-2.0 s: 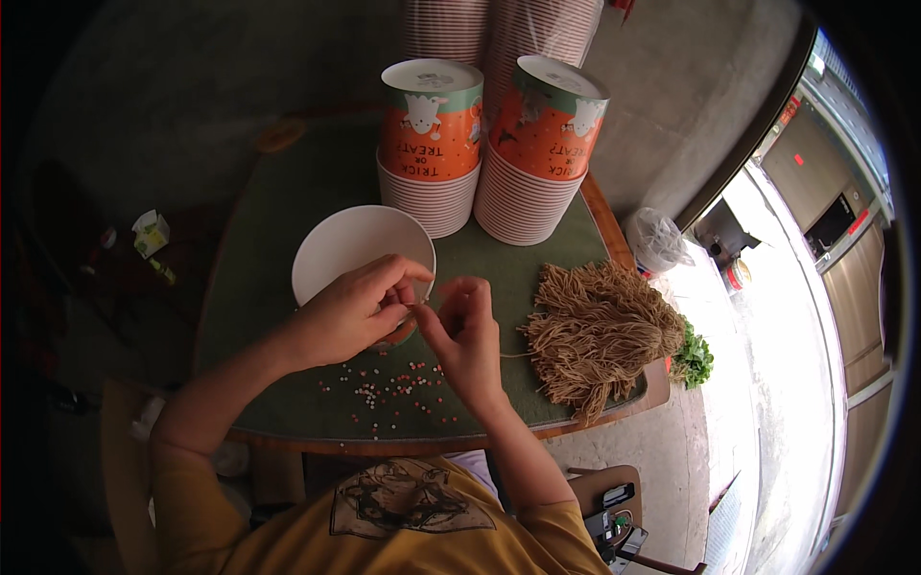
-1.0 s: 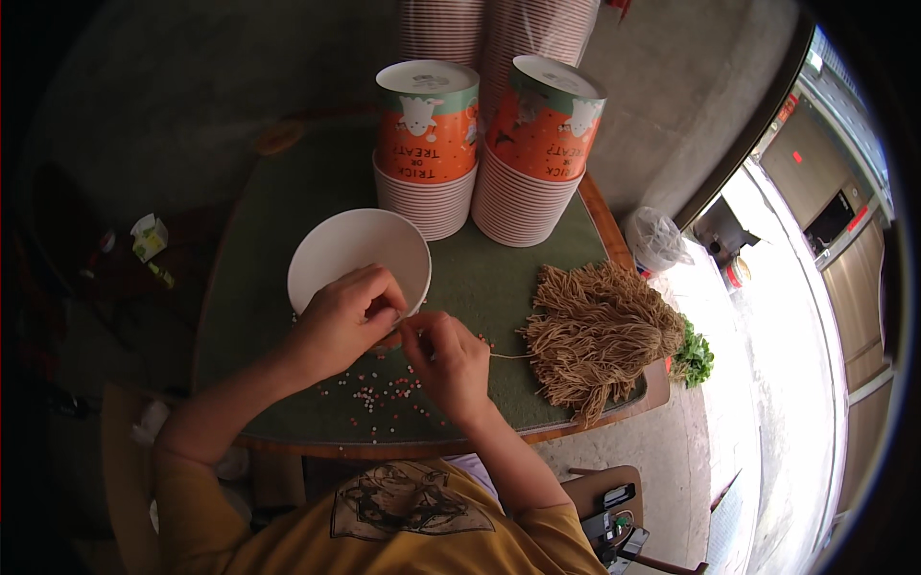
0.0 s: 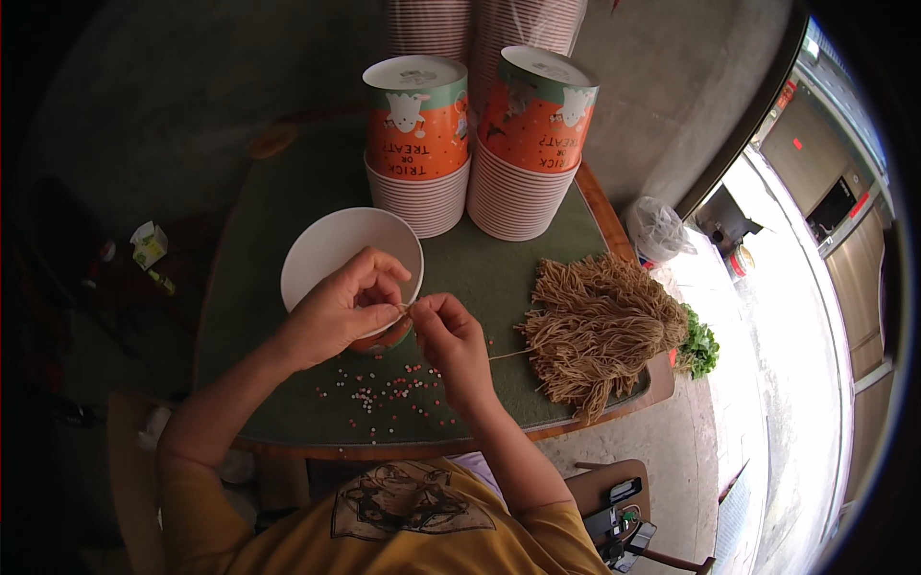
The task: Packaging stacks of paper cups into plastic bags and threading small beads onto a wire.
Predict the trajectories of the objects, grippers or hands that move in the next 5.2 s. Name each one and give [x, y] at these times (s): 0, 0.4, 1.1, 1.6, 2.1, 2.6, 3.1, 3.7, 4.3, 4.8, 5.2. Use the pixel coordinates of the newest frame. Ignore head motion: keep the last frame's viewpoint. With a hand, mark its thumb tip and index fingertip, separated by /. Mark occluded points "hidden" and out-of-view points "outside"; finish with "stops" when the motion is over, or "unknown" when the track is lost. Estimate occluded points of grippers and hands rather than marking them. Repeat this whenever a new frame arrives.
strand of tan twine: [406, 309] [410, 308] [407, 313] [402, 320] [415, 315] [419, 318] [419, 318] [415, 324] [391, 363] [375, 381] [349, 393]
left hand: [396, 310]/[402, 286] [400, 308]/[403, 282] [397, 313]/[404, 295] [383, 300]/[389, 299] [395, 316]/[398, 308] [400, 314]/[399, 308] [398, 311]/[396, 306] [394, 311]/[394, 307] [369, 323]/[382, 311] [370, 363]/[381, 365] [350, 319]/[362, 323]
right hand: [418, 307]/[417, 315] [414, 321]/[425, 306] [416, 316]/[418, 315] [416, 324]/[414, 329] [431, 312]/[425, 322] [439, 317]/[433, 326] [439, 321]/[434, 324] [427, 340]/[434, 338] [413, 380]/[399, 380] [382, 403]/[366, 417] [353, 435]/[351, 440]

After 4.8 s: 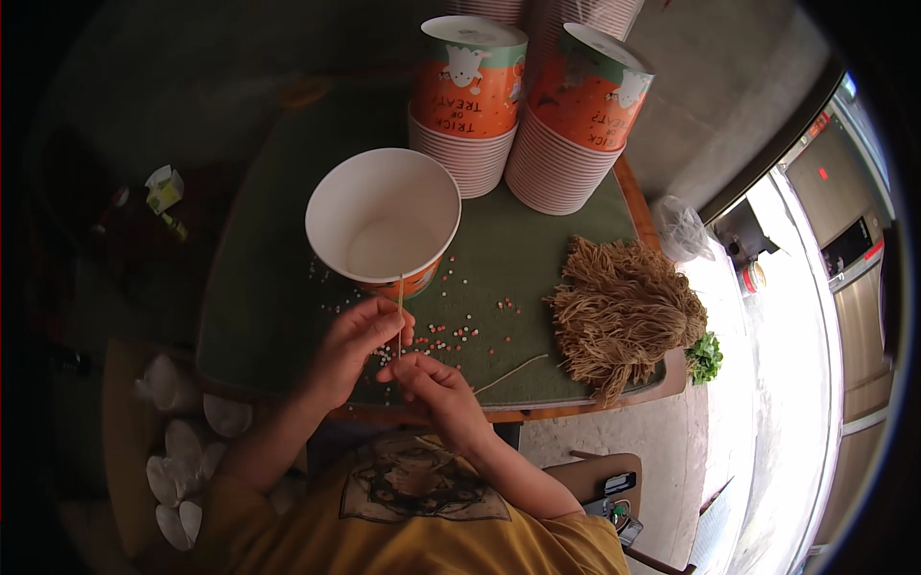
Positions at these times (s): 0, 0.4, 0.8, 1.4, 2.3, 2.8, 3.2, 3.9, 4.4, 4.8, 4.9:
strand of tan twine: [400, 338] [370, 348] [361, 349] [353, 357] [493, 233] [478, 250] [467, 252] [470, 243] [470, 233] stops
left hand: [397, 317]/[407, 321] [380, 269]/[392, 276] [364, 263]/[377, 272] [395, 299]/[401, 284] [329, 205]/[327, 205] [461, 362]/[446, 364] [429, 365]/[419, 365] [408, 283]/[413, 272] [408, 285]/[414, 275] [411, 283]/[417, 270] [412, 283]/[417, 268]
right hand: [405, 361]/[385, 375] [369, 393]/[364, 399] [358, 395]/[352, 398] [360, 435]/[348, 423] [557, 251]/[548, 258] [507, 289]/[482, 291] [449, 368]/[442, 335] [453, 329]/[458, 325] [442, 321]/[447, 313] [442, 299]/[455, 294] [440, 297]/[453, 292]

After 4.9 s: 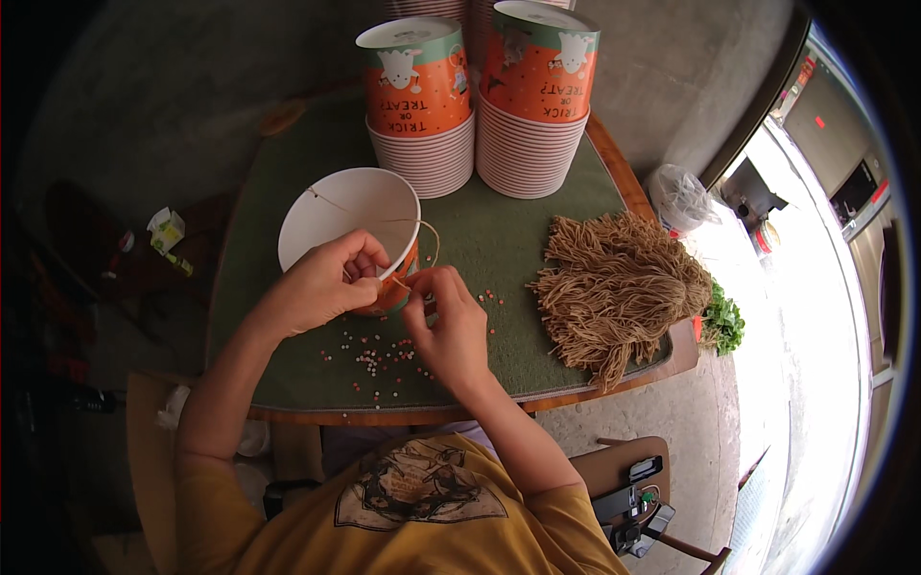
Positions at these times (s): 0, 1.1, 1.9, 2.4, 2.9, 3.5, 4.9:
strand of tan twine: [430, 226] [430, 226] [431, 222] [401, 219] [397, 234] [418, 227] [420, 253]
left hand: [379, 287]/[384, 271] [369, 267]/[384, 256] [390, 247]/[390, 244] [404, 247]/[406, 254] [406, 251]/[412, 256] stops
right hand: [412, 296]/[423, 290] [398, 287]/[412, 283] [427, 279]/[432, 261] [417, 255]/[395, 238] [412, 242]/[397, 228] [428, 264]/[428, 251] [421, 285]/[416, 271]

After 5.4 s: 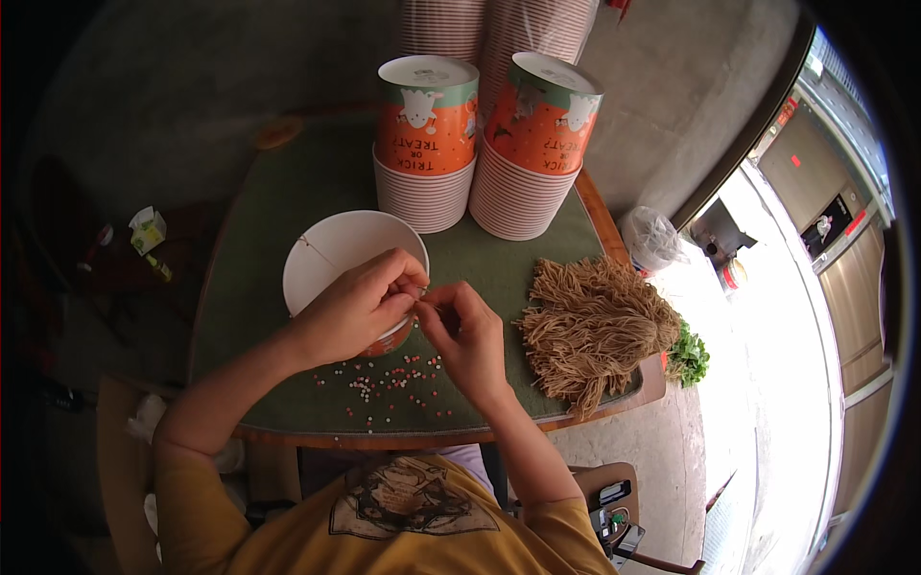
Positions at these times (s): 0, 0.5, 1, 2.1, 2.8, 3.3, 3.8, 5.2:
strand of tan twine: [420, 296] [417, 303] [412, 302] [415, 300] [418, 299] [419, 295] [421, 306] [410, 320]
left hand: [408, 303]/[416, 288] [402, 307]/[406, 298] [395, 304]/[402, 295] [399, 308]/[398, 303] [407, 302]/[410, 273] [410, 303]/[413, 274] [407, 306]/[410, 292] [407, 311]/[405, 302]
right hand: [422, 306]/[433, 303] [415, 316]/[429, 312] [418, 313]/[426, 314] [411, 320]/[420, 317] [425, 310]/[433, 306] [425, 312]/[429, 306] [432, 312]/[431, 317] [414, 334]/[416, 332]

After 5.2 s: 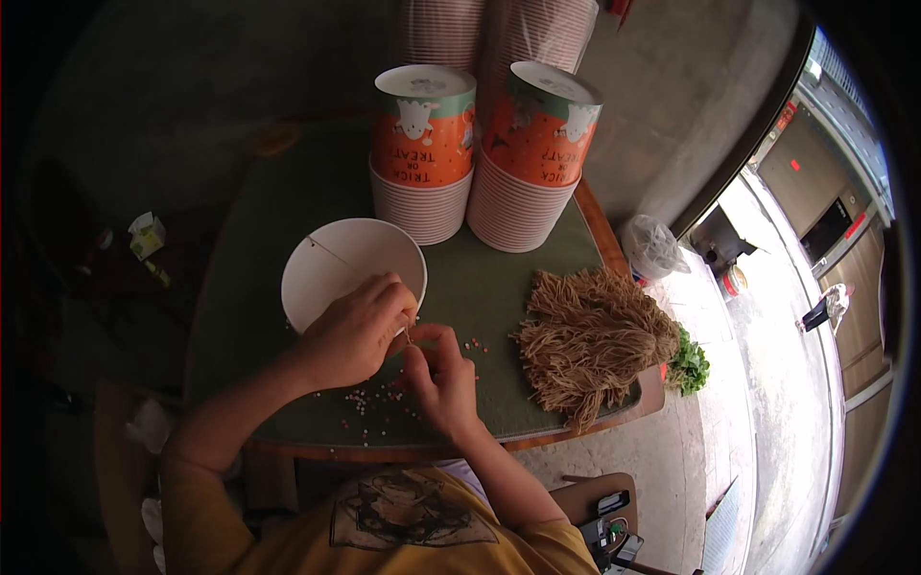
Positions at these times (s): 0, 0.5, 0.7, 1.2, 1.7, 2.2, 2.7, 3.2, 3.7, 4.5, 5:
orange Halloween paper bucket: [354, 282] [366, 275] [369, 277] [368, 278] [393, 268] [394, 266] [396, 267] [414, 265] [285, 217] [295, 167] [299, 168]
strand of tan twine: [407, 333] [387, 335] [384, 341] [389, 328] [392, 320] [404, 312] [474, 265] [475, 230] hidden hidden hidden
left hand: [404, 325]/[402, 316] [373, 306]/[382, 297] [319, 326]/[316, 314] [375, 336]/[382, 340] [362, 302]/[364, 314] [363, 297]/[367, 307] [365, 307]/[369, 308] [324, 315]/[323, 275] [233, 298]/[205, 203] [294, 180]/[260, 143] [286, 176]/[256, 146]
right hand: [411, 348]/[414, 345] [394, 363]/[399, 357] [393, 380]/[394, 369] [384, 380]/[382, 369] [373, 380]/[368, 373] [388, 373]/[383, 361] [471, 315]/[473, 302] [458, 281]/[460, 267] [359, 185]/[362, 198] [346, 161]/[348, 152] [336, 185]/[333, 142]

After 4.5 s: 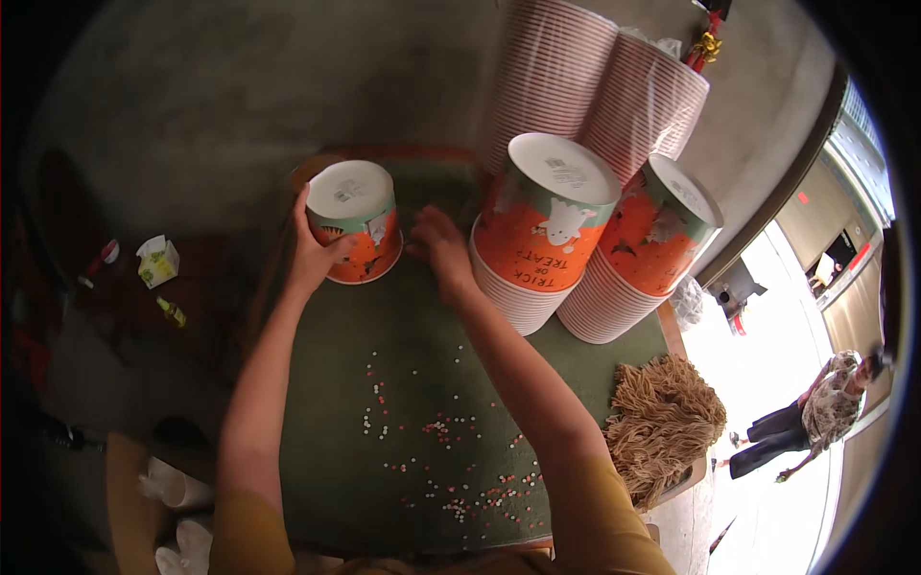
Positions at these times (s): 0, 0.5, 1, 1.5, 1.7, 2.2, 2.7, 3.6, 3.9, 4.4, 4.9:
orange Halloween paper bucket: [354, 223] [355, 222] [369, 236] stops
orange Halloween paper bucket: [547, 213] [547, 213] [539, 213] [589, 146] [699, 149] [523, 386] [534, 418] [530, 426] stops
strand of tan twine: hidden hidden hidden hidden hidden hidden hidden hidden [655, 498] [602, 523] [603, 526]
left hand: [355, 241]/[311, 188] [342, 233]/[303, 190] [517, 295]/[465, 227] [521, 293]/[464, 237] [510, 301]/[456, 243] [494, 444]/[523, 428] [509, 470]/[557, 448] [529, 525]/[559, 513] [504, 561]/[513, 531] [485, 573]/[477, 569] [485, 534]/[474, 526]
right hand: [420, 226]/[419, 212] [440, 281]/[444, 229] [538, 201]/[555, 187] [609, 147]/[618, 130] [754, 228]/[770, 212] [605, 407]/[605, 398] [642, 390]/[646, 388] [637, 398]/[641, 380] outside/[531, 571] outside/[494, 566] [509, 550]/[515, 538]

